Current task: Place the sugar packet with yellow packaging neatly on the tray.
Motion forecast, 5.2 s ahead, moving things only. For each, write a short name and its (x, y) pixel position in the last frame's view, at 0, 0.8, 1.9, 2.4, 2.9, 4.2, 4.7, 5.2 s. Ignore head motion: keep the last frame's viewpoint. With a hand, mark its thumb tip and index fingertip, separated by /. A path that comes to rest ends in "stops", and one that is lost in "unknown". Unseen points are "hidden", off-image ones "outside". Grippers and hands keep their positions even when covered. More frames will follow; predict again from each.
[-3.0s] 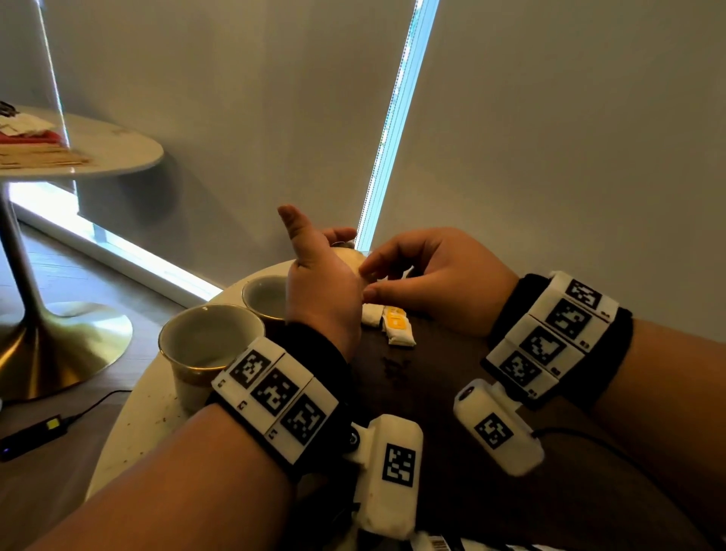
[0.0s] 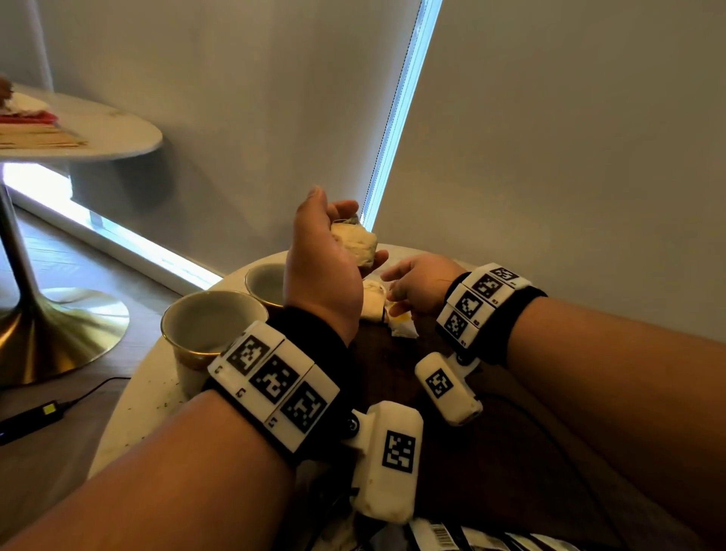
bunch of beige tea bags: (354, 242) (372, 257) (375, 262) (371, 262) (367, 261) (356, 242) (360, 245) (374, 261)
plain beige tea bag: hidden hidden (409, 225) (399, 234) (408, 237) (373, 294) (378, 313) (378, 313)
left hand: (308, 195)/(360, 202) (334, 195)/(385, 220) (377, 211)/(393, 222) (390, 237)/(393, 244) (361, 212)/(381, 216) (313, 197)/(369, 203) (313, 198)/(375, 207) (330, 196)/(394, 226)
right hand: (389, 295)/(379, 281) (369, 286)/(381, 236) (426, 234)/(423, 235) (405, 266)/(411, 241) (412, 266)/(408, 227) (373, 341)/(353, 327) (379, 311)/(358, 299) (394, 238)/(387, 233)

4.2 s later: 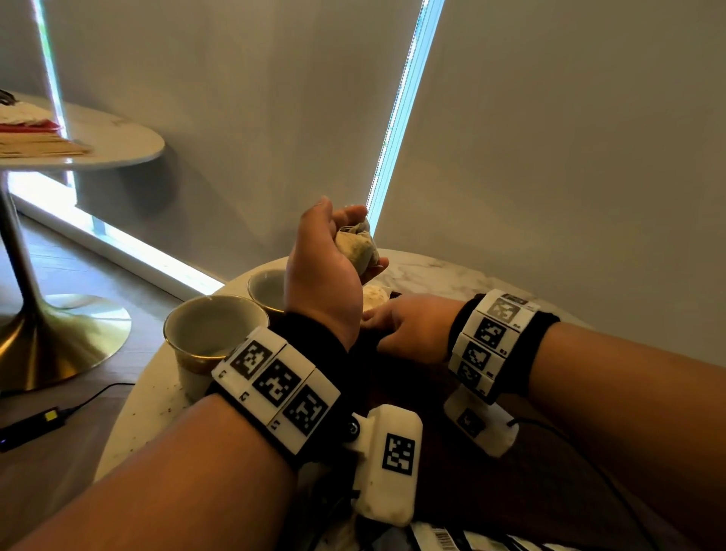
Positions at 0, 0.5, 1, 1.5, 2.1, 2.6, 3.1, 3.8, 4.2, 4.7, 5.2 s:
bunch of beige tea bags: (357, 248) (361, 251) (375, 267) (380, 274) (396, 293) hidden hidden (369, 262) stops
plain beige tea bag: (374, 299) (379, 317) stops
tea bag with yellow tag: hidden hidden (394, 242) (401, 246) (419, 246) (420, 254) (421, 256) (400, 323) (403, 328) (403, 327) (398, 318)
left hand: (315, 204)/(370, 209) (314, 205)/(375, 214) (331, 203)/(394, 232) (368, 227)/(376, 226) (408, 244)/(411, 259) (408, 252)/(407, 249) (405, 242)/(406, 247) (345, 214)/(368, 216) (342, 213)/(367, 217) stops
right hand: (374, 346)/(354, 332) (380, 316)/(359, 304) (394, 244)/(387, 238) (413, 251)/(413, 238) (425, 251)/(425, 241) (426, 242)/(421, 244) (421, 259)/(418, 256) (408, 328)/(404, 318) (415, 331)/(404, 323) (413, 341)/(400, 336) (402, 354)/(386, 342)

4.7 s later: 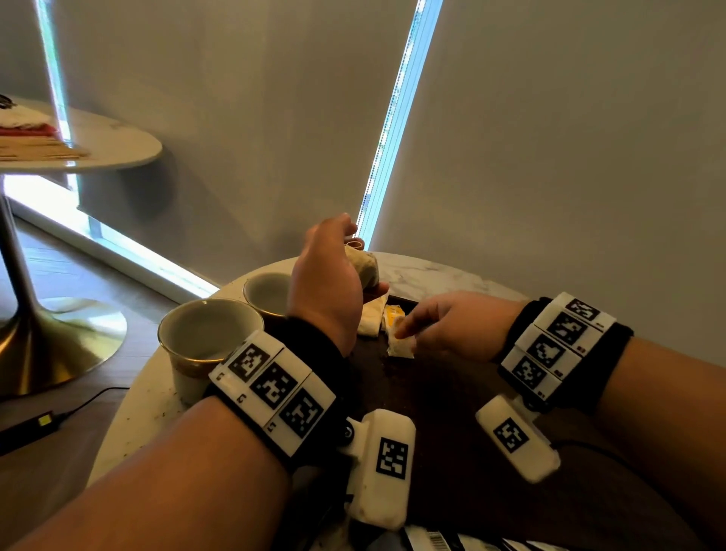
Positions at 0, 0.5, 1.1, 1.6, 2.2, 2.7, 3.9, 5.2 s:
bunch of beige tea bags: (363, 267) (363, 267) (378, 273) (380, 280) (373, 274) (368, 269) (361, 261) (361, 262)
plain beige tea bag: hidden hidden hidden hidden (396, 272) (415, 253) (368, 314) (370, 304)
plain beige tea bag: hidden hidden hidden (385, 259) (383, 247) (356, 230) (347, 223) (348, 224)
left hand: (340, 218)/(362, 223) (340, 220)/(360, 225) (353, 215)/(382, 230) (365, 209)/(383, 236) (379, 250)/(387, 245) (348, 223)/(355, 224) (345, 212)/(349, 215) (340, 214)/(343, 214)
right hand: (408, 344)/(395, 339) (397, 357)/(382, 346) (382, 299)/(383, 257) (394, 269)/(393, 263) (400, 264)/(401, 266) (423, 262)/(427, 252) (385, 317)/(370, 308) (380, 350)/(358, 346)

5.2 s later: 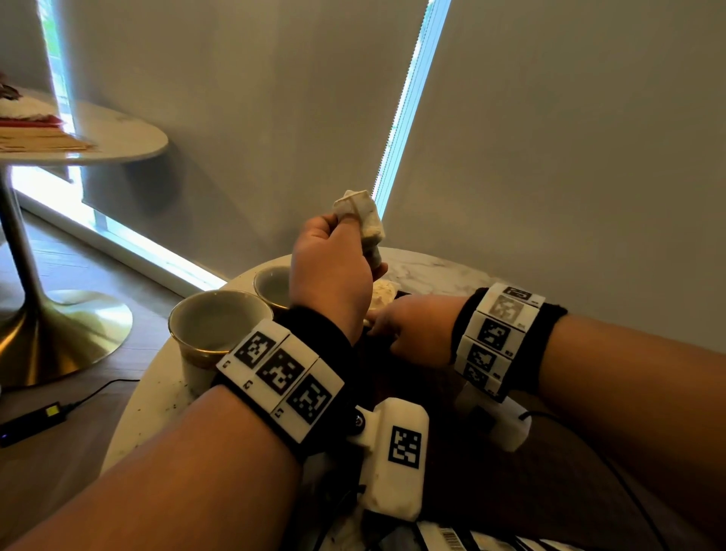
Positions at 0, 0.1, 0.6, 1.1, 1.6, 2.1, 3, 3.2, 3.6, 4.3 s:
bunch of beige tea bags: (373, 256) (373, 256) (379, 265) (376, 262) (374, 259) (371, 257) (339, 226) stops
plain beige tea bag: (381, 298) (382, 297) (381, 314) (381, 314) (381, 314) (381, 314) hidden hidden hidden hidden
plain beige tea bag: (361, 217) (361, 217) (377, 225) (392, 235) (400, 240) (427, 239) (380, 305) (381, 314) stops
left hand: (352, 207)/(356, 207) (352, 207)/(355, 206) (367, 215)/(370, 217) (383, 230)/(386, 234) (382, 232)/(387, 235) (346, 212)/(372, 218) (368, 232)/(348, 203) stops
right hand: (389, 345)/(366, 341) (388, 341)/(368, 340) (408, 282)/(398, 274) (394, 253)/(384, 223) (401, 249)/(396, 216) (440, 246)/(427, 214) (393, 308)/(374, 294) (393, 320)/(374, 307) stops

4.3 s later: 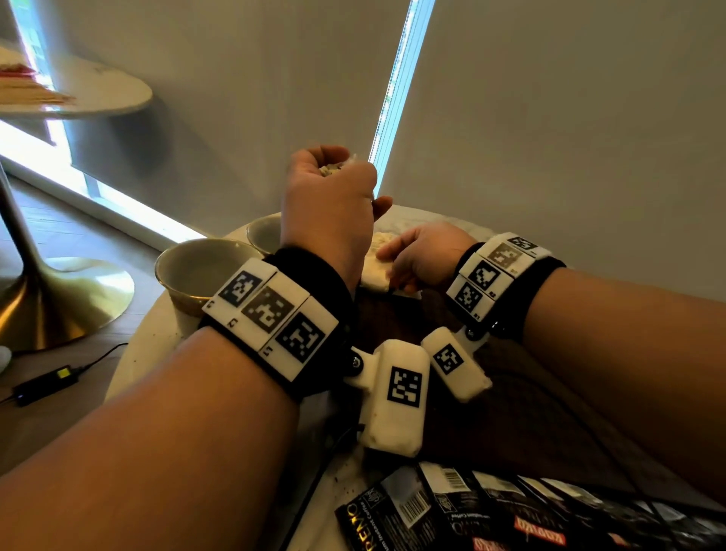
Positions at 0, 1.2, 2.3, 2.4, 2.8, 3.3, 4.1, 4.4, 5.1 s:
bunch of beige tea bags: (334, 168) (335, 172) (358, 189) (382, 204) (390, 213) (390, 219) (383, 227) (385, 217) (390, 195)
plain beige tea bag: hidden hidden hidden hidden (405, 204) (403, 211) (417, 208) (421, 210) (438, 203)
left hand: (367, 175)/(347, 147) (367, 179)/(350, 152) (383, 186)/(370, 167) (383, 171)/(381, 179) (394, 192)/(398, 191) (399, 186)/(387, 187) (407, 180)/(401, 199) (429, 222)/(425, 216) (381, 190)/(372, 169)
right hand: (391, 278)/(378, 264) (403, 269)/(378, 270) (419, 275)/(397, 272) (419, 243)/(408, 238) (394, 207)/(402, 195) (408, 205)/(410, 202) (437, 187)/(438, 185) (428, 193)/(430, 188) (457, 192)/(453, 174)

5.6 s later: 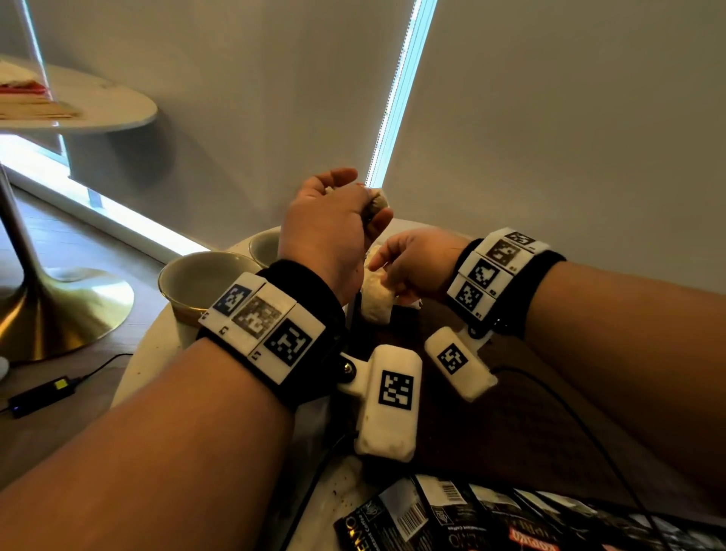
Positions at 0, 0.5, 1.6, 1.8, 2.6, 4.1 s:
bunch of beige tea bags: (375, 202) (376, 205) (379, 211) (381, 214) hidden (360, 230)
plain beige tea bag: hidden hidden hidden hidden (397, 215) (397, 257)
left hand: (366, 192)/(354, 171) (366, 192)/(356, 174) (370, 198)/(360, 181) (370, 202)/(364, 183) (393, 198)/(394, 206) (340, 160)/(369, 182)
right hand: (387, 286)/(371, 275) (385, 258)/(378, 246) (383, 304)/(367, 277) (395, 249)/(392, 232) (411, 220)/(406, 215) (405, 266)/(405, 254)

